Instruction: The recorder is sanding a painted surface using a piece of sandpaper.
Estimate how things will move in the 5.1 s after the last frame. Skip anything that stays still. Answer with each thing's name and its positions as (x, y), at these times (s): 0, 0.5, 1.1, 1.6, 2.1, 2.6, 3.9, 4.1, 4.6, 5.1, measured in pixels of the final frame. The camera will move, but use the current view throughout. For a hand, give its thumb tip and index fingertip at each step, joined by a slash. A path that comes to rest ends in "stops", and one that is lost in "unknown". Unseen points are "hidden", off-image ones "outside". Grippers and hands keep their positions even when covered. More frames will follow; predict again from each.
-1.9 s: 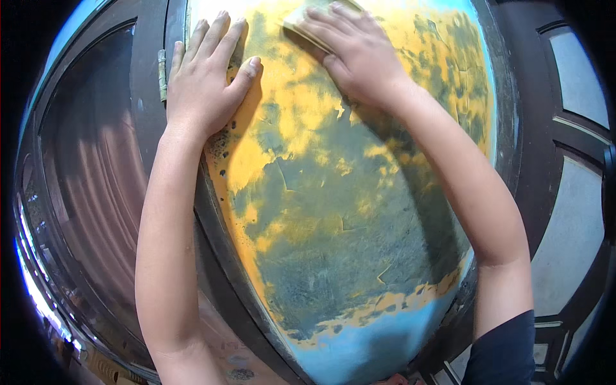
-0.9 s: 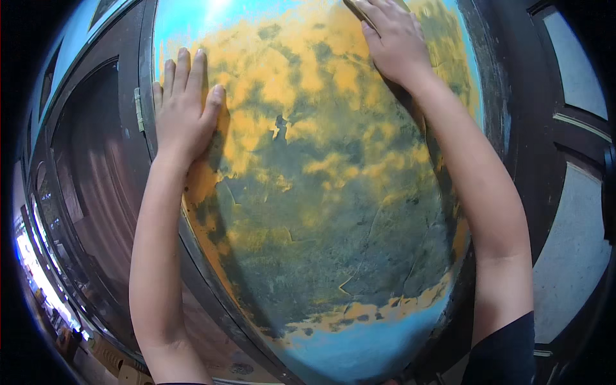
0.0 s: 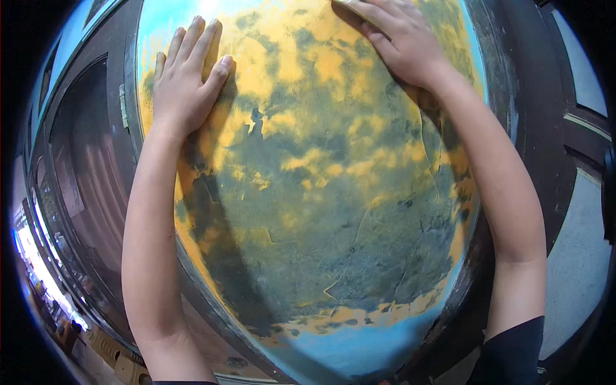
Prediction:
yellowish sandpaper sheet: (358, 10) (342, 20) (323, 34) (322, 26) (321, 17) (332, 23) outside outside outside (271, 15)
right hand: (373, 22)/outside (376, 6)/outside (346, 34)/(328, 5) (356, 4)/outside (333, 26)/outside (342, 35)/(324, 6) (374, 3)/outside outside outside (290, 25)/(282, 14)

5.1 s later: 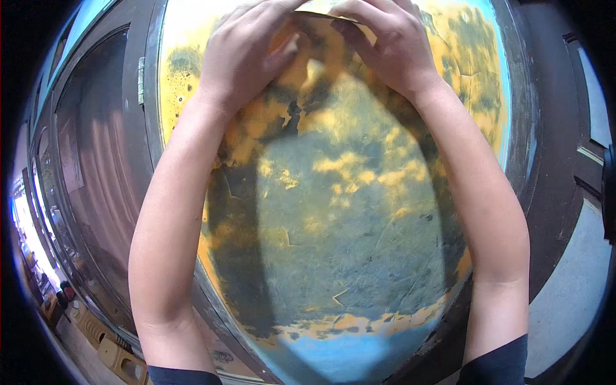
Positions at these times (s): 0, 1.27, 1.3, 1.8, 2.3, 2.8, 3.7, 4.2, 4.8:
yellowish sandpaper sheet: (318, 9) (197, 13) (182, 16) (202, 14) (239, 9) (196, 20) (160, 31) (159, 26) (174, 17)
left hand: (287, 37)/outside (214, 14)/outside (201, 14)/outside (229, 11)/outside (235, 15)/outside (246, 7)/outside (187, 27)/(185, 5) (198, 18)/outside (212, 10)/outside
right hand: (337, 23)/(331, 10) (353, 14)/outside (350, 16)/outside (412, 24)/(416, 5) (421, 22)/(428, 5) stops

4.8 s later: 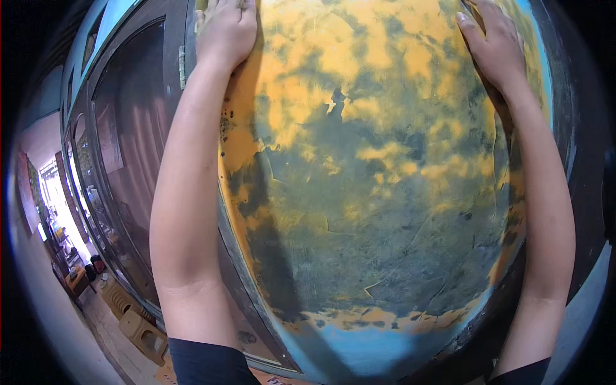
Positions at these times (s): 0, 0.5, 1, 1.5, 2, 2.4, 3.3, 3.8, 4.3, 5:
yellowish sandpaper sheet: (214, 6) outside outside (258, 1) (242, 6) hidden hidden outside outside outside
left hand: outside outside outside outside outside outside outside outside (326, 13)/outside outside
right hand: (466, 17)/outside (466, 18)/(471, 2) (465, 17)/outside (464, 18)/outside (465, 17)/(471, 1) (467, 19)/(471, 1) (465, 15)/outside (457, 12)/outside (452, 8)/outside unknown

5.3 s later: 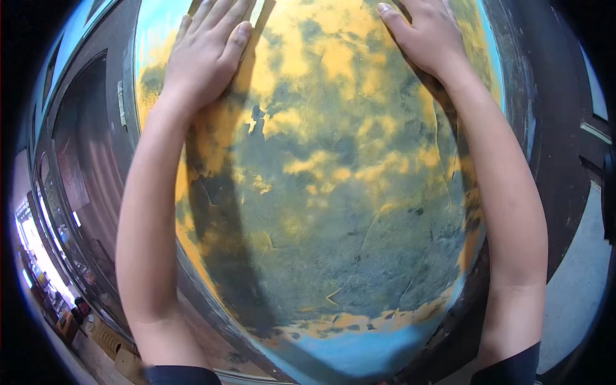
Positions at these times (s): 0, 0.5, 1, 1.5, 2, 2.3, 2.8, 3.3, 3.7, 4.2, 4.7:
yellowish sandpaper sheet: (229, 8) (179, 13) (204, 13) (158, 26) (199, 19) (214, 20) (162, 32) (189, 23) (157, 31) (181, 24) (220, 15)
left hand: (244, 10)/outside (219, 1)/outside (216, 21)/(209, 2) (193, 21)/(185, 2) (214, 26)/(210, 4) (220, 30)/(212, 7) (197, 28)/(189, 6) (212, 22)/outside (193, 18)/outside (198, 19)/outside (234, 5)/outside

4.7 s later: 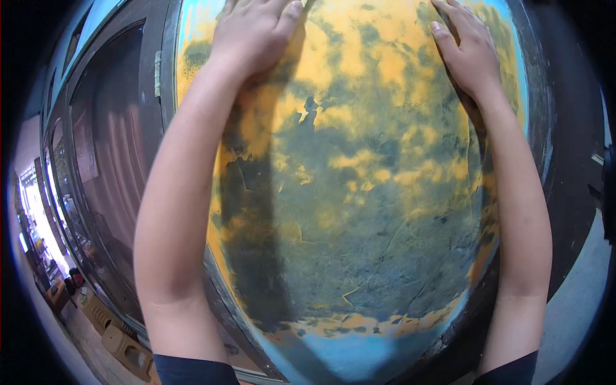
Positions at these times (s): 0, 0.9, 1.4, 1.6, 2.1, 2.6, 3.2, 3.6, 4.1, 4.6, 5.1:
yellowish sandpaper sheet: (269, 4) hidden hidden hidden hidden (327, 2) (187, 14) (207, 26) (194, 28) (221, 119) (204, 150)
left hand: outside outside outside outside outside (358, 20)/outside (230, 12)/outside (233, 34)/(237, 4) (230, 35)/(228, 10) (245, 146)/(249, 106) (238, 190)/(239, 151)
right hand: (437, 20)/(440, 0) (436, 19)/outside (445, 20)/outside (447, 20)/outside (456, 20)/(464, 5) (452, 20)/(461, 7) (452, 19)/(456, 2) stops

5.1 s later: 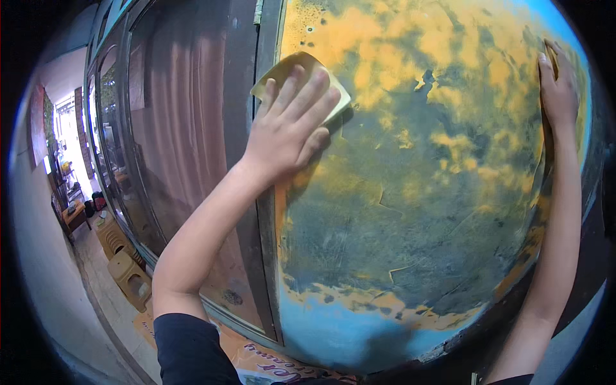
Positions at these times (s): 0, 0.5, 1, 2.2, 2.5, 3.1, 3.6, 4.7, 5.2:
yellowish sandpaper sheet: (301, 89) (289, 81) (294, 74) (378, 28) outside outside outside (446, 15) (460, 14)
left hand: (326, 137)/(338, 101) (317, 123)/(318, 81) (318, 111)/(323, 70) (392, 68)/(408, 33) (419, 39)/(431, 7) (444, 28)/outside (436, 9)/outside (446, 56)/(465, 45) (431, 34)/(447, 31)
right hand: (541, 55)/(548, 41) (541, 56)/(548, 40) (540, 56)/(545, 40) (539, 58)/(543, 41) (538, 57)/(542, 40) (537, 58)/(542, 43) (536, 58)/(542, 43) (532, 62)/(538, 45) (527, 75)/(530, 49)

